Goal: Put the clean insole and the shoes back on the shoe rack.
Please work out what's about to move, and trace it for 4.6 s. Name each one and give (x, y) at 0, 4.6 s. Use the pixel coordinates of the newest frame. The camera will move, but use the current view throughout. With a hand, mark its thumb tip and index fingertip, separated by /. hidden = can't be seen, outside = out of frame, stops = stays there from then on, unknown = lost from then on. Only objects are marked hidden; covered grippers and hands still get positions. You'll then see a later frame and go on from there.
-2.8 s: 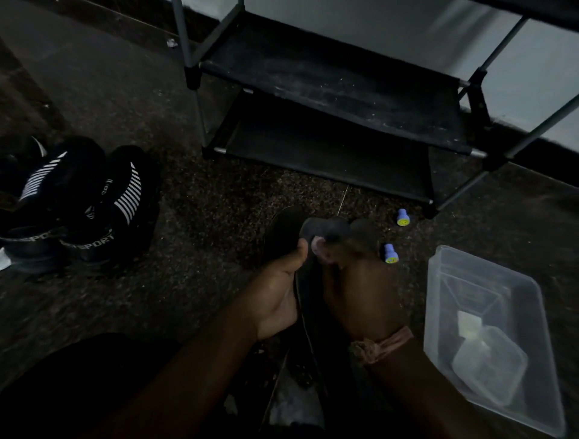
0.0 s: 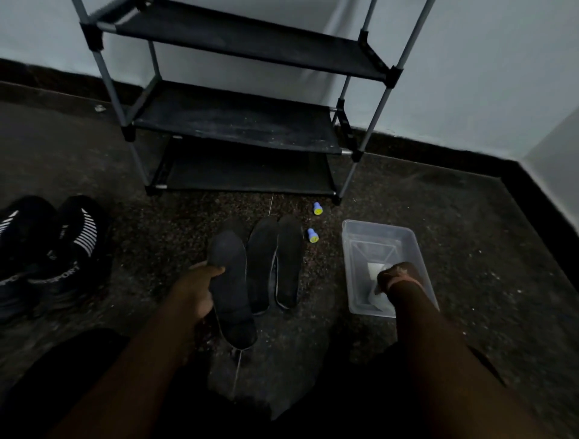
black insole: (232, 288) (179, 154)
left hand: (224, 271)/(226, 263) (167, 186)/(169, 180)
right hand: (379, 278)/(388, 277) (243, 195)/(238, 190)

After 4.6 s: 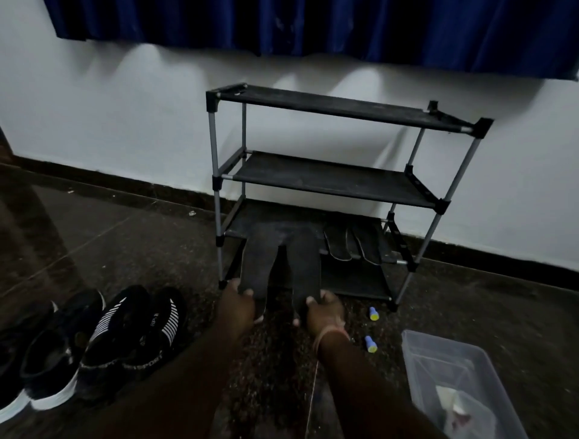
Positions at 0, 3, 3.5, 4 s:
black striped sport shoe: (113, 339) (312, 195) (357, 157) (365, 166)
black striped sport shoe: (156, 333) (370, 199) (420, 164) (401, 168)
left hand: (247, 289)/(249, 283) (284, 180)/(277, 179) (346, 157)/(342, 159) (360, 162)/(350, 166)
right hand: (310, 302)/(306, 297) (395, 203)/(393, 204) (420, 178)/(429, 178) (417, 172)/(417, 173)

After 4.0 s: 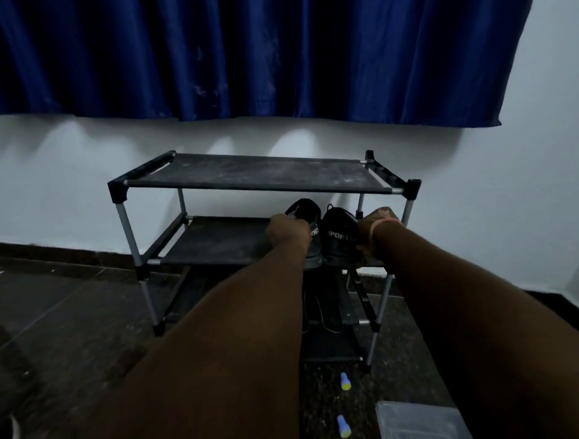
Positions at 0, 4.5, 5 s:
black striped sport shoe: (339, 235) (352, 241) (352, 241)

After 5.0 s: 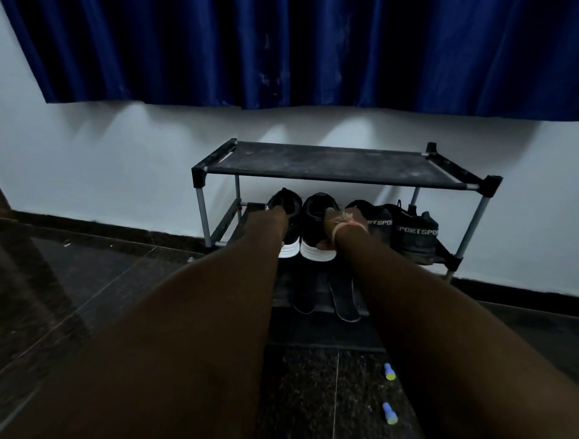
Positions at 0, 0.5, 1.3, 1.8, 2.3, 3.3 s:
small blue and yellow bottle: (389, 413) (389, 413) (389, 413) (405, 403) (422, 393) (455, 418)

